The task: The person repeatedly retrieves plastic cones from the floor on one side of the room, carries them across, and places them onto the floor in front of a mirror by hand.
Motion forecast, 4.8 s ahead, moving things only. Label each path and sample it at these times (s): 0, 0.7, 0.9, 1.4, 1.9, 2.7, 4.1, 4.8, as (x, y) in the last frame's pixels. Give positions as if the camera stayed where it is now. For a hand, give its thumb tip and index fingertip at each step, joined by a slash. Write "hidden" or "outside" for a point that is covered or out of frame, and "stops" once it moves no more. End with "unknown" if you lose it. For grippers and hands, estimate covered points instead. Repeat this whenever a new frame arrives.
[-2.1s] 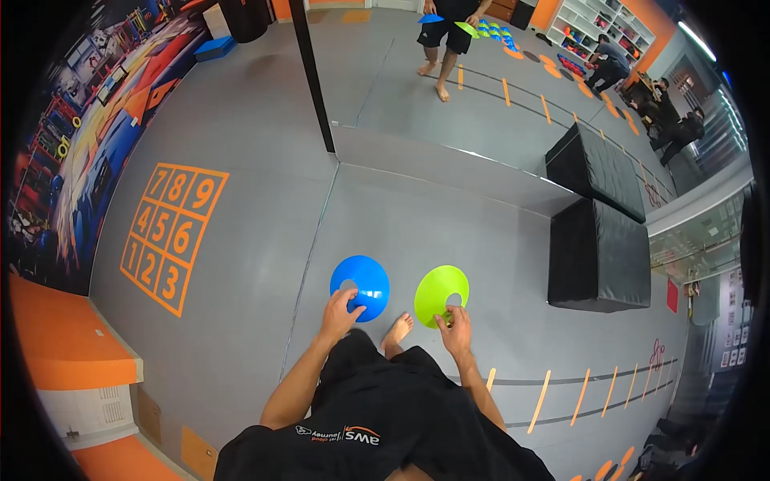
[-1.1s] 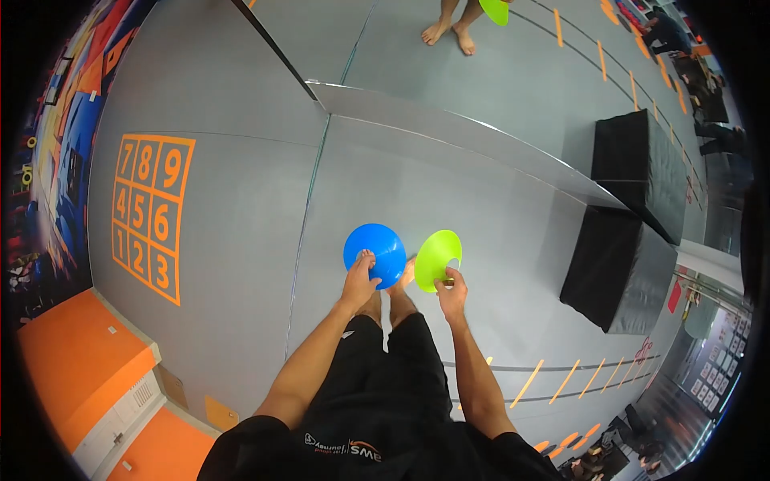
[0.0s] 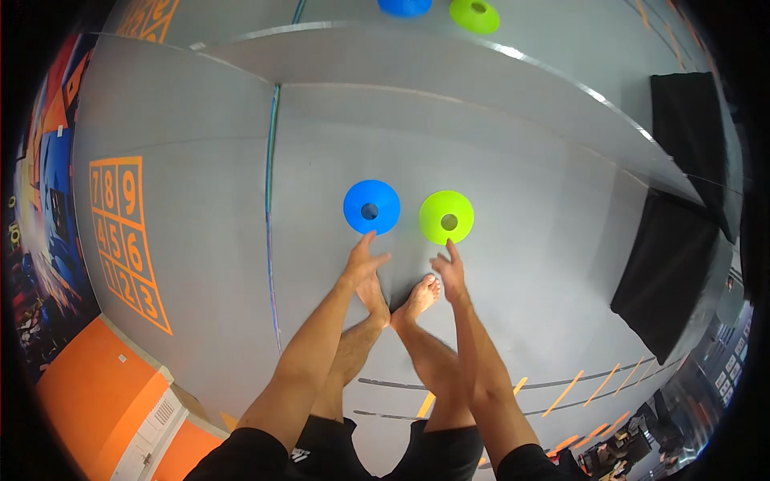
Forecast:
left hand: (388, 255)/(373, 231) outside/(280, 437) outside/(239, 452) outside outside outside outside outside
right hand: (435, 263)/(448, 241) outside/(482, 450) outside/(473, 475) outside outside outside outside outside

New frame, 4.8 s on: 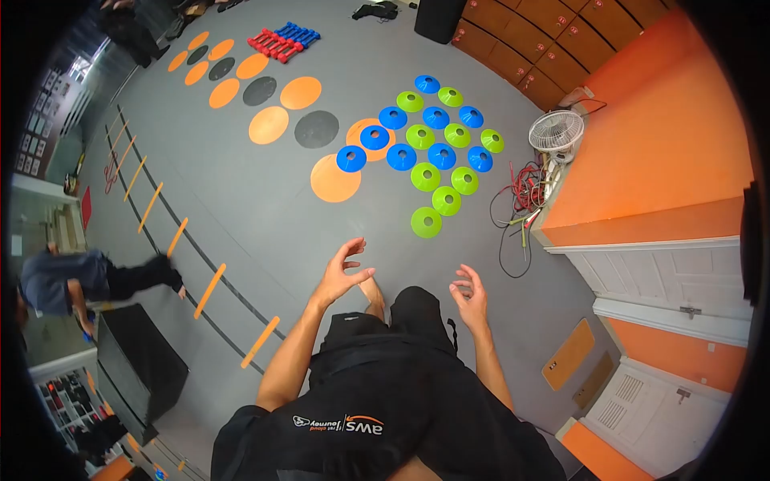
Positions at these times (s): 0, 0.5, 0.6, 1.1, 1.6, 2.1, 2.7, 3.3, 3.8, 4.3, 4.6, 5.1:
blue disc cone: (402, 156) (402, 156) (402, 156) (402, 156) (402, 157) (401, 138) (385, 117) (348, 182) (389, 281) (459, 306) (488, 346) (484, 407)
green disc cone: (425, 177) (425, 177) (425, 177) (425, 177) (426, 177) (437, 159) (453, 128) (405, 143) (462, 223) (518, 264) (541, 287) (525, 355)
left hand: (372, 271)/(362, 239) (400, 167)/(392, 152) (404, 157)/(396, 149) (406, 163)/(401, 152) (402, 169)/(405, 155) (399, 145)/(405, 128) (400, 117)/(387, 107) (369, 188)/(351, 189) (419, 298)/(399, 299) (493, 330)/(477, 330) (519, 363)/(506, 366) (516, 417)/(503, 424)
right hand: (452, 286)/(462, 265) (453, 193)/(465, 180) (451, 180)/(463, 169) (429, 178)/(437, 171) (416, 180)/(426, 175) (428, 162)/(442, 151) (456, 128)/(461, 120) (423, 145)/(420, 136) (486, 241)/(484, 228) (546, 288)/(542, 274) (565, 304)/(563, 292) (551, 374)/(546, 363)

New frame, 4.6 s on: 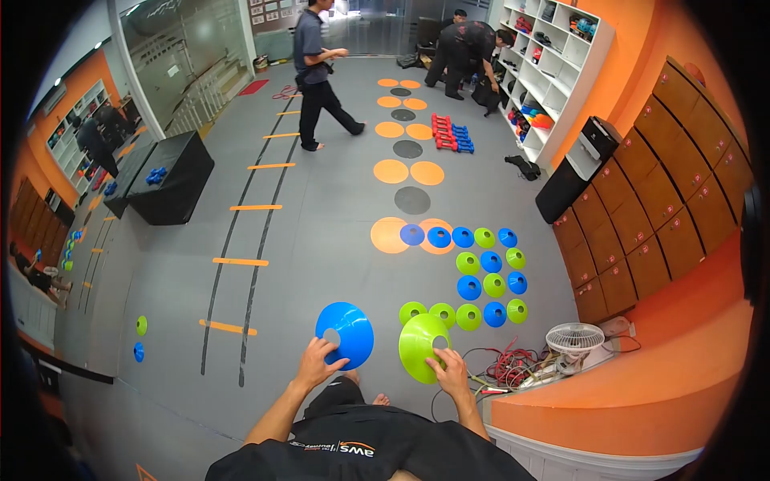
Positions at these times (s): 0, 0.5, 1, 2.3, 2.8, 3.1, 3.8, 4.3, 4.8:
blue disc cone: (344, 335) (280, 381) (179, 422) (101, 357) (82, 351) (81, 339) (80, 331) (83, 330) (115, 344)
green disc cone: (425, 348) (350, 375) (216, 404) (103, 329) (85, 319) (81, 308) (79, 307) (86, 311) (119, 324)
left hand: (347, 362)/(337, 349) (293, 403)/(279, 393) (194, 437)/(187, 433) (106, 360)/(106, 363) (85, 350)/(85, 354) (83, 338)/(84, 343) (80, 329)/(81, 333) (83, 327)/(84, 331) (116, 342)/(116, 345)
right hand: (427, 361)/(434, 352) (355, 390)/(362, 377) (222, 418)/(223, 408) (104, 331)/(105, 326) (85, 322)/(85, 318) (81, 309)/(82, 306) (77, 307)/(79, 305) (84, 312)/(86, 310) (118, 326)/(120, 323)

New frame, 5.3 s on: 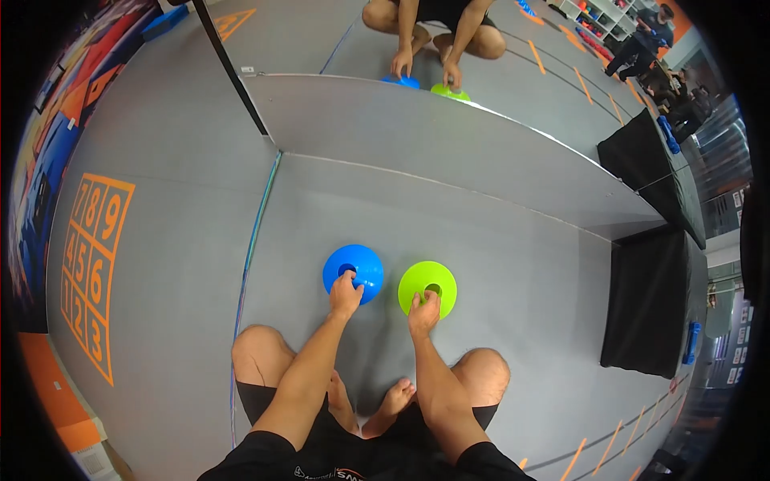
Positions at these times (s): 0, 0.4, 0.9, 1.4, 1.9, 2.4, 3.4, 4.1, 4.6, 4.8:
left hand: (362, 286)/(353, 276) (359, 286)/(353, 273) (352, 308)/(349, 290) outside/(231, 407) unknown
right hand: (416, 294)/(426, 293) (416, 292)/(426, 288) (416, 308)/(424, 299) (419, 447)/(436, 406) outside/(394, 476) unknown

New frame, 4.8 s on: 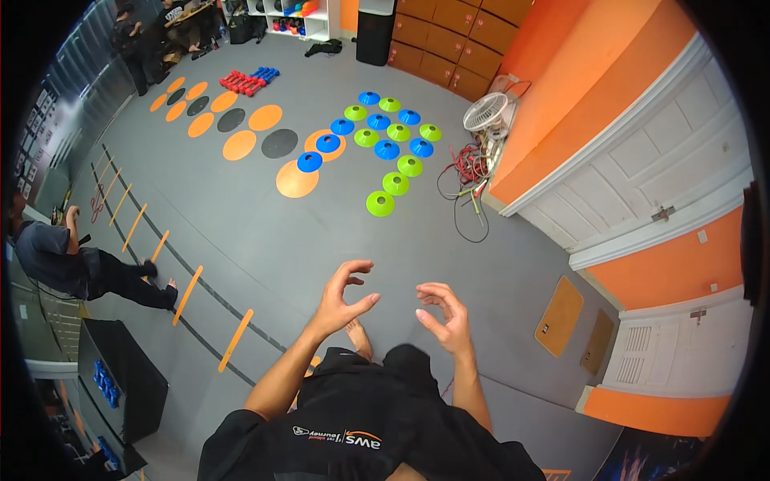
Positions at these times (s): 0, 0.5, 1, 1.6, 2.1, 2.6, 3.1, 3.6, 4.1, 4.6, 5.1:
blue disc cone: (309, 161) (309, 161) (309, 161) (309, 161) (309, 161) (309, 161) (309, 161) (314, 171) (337, 177) (331, 162) (324, 136)
green disc cone: (380, 203) (380, 203) (380, 203) (380, 203) (380, 203) (380, 203) (380, 203) (370, 203) (365, 187) (371, 170) (363, 152)
left hand: (376, 299)/(371, 266) (373, 180)/(364, 158) (329, 136)/(326, 123) (312, 122)/(312, 112) (329, 167)/(329, 154) (340, 167)/(341, 154) (320, 171)/(323, 154) (312, 181)/(316, 166) (333, 185)/(336, 171) (329, 170)/(330, 157) (317, 142)/(320, 125)
right hand: (418, 312)/(422, 289) (412, 188)/(411, 172) (356, 137)/(357, 131) (326, 131)/(333, 126) (332, 169)/(341, 166) (362, 193)/(374, 189) (362, 201)/(375, 191) (354, 203)/(365, 196) (354, 187)/(360, 180) (359, 166)/(364, 161) (345, 137)/(356, 136)

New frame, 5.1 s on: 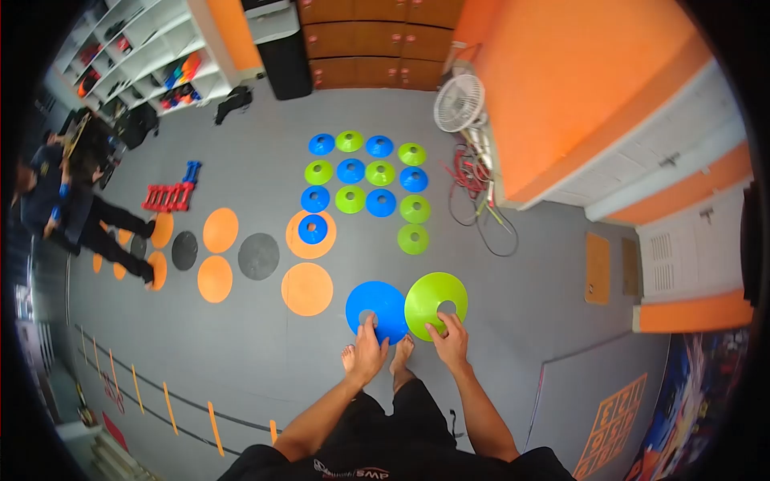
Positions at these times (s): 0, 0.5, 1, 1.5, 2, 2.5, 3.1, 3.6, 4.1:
blue disc cone: (377, 313) (466, 364) (538, 466) outside outside outside outside outside outside
green disc cone: (436, 305) (500, 407) outside outside outside outside outside outside outside
left hand: (385, 339)/(371, 313) (449, 391)/(464, 363) (518, 475)/(545, 465) outside outside outside outside outside outside
right hand: (428, 326)/(438, 315) (486, 428)/(498, 424) outside outside outside outside outside outside outside

